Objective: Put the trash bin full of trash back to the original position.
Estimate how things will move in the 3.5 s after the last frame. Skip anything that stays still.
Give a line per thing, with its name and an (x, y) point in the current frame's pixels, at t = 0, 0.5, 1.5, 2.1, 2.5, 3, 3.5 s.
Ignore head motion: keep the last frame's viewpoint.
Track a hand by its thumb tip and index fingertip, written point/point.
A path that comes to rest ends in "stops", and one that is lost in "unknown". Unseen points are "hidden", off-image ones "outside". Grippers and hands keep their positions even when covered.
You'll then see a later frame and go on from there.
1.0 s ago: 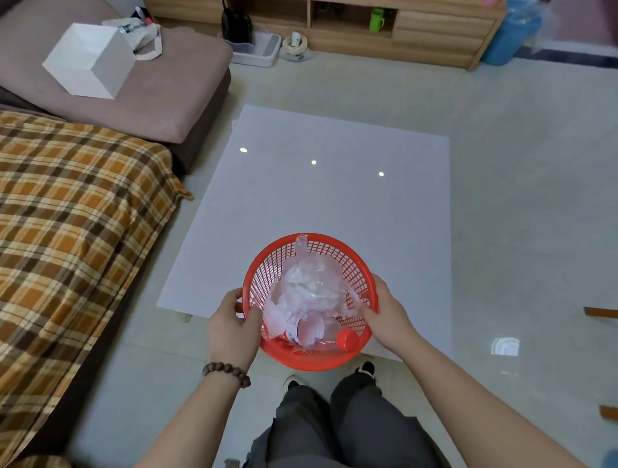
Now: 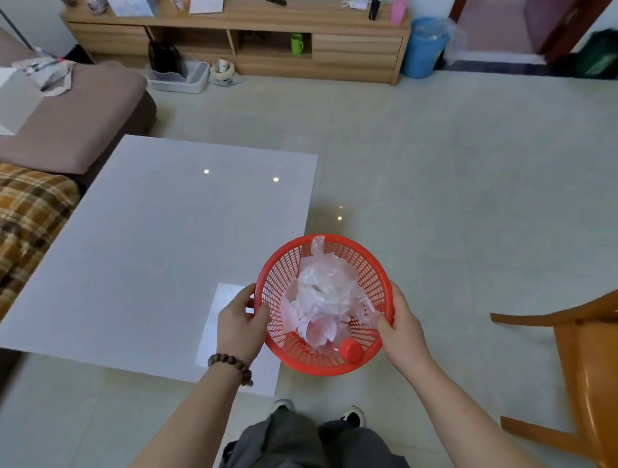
red plastic trash basket with trash: (323, 304) (344, 206) (359, 13) outside outside (291, 52) (290, 60)
left hand: (266, 297)/(266, 285) (299, 200)/(297, 194) (332, 10)/(329, 12) outside outside (282, 55)/(274, 59) (282, 63)/(274, 66)
right hand: (376, 309)/(381, 279) (385, 207)/(387, 187) (384, 8)/(384, 2) outside outside (298, 47)/(301, 51) (297, 57)/(298, 56)

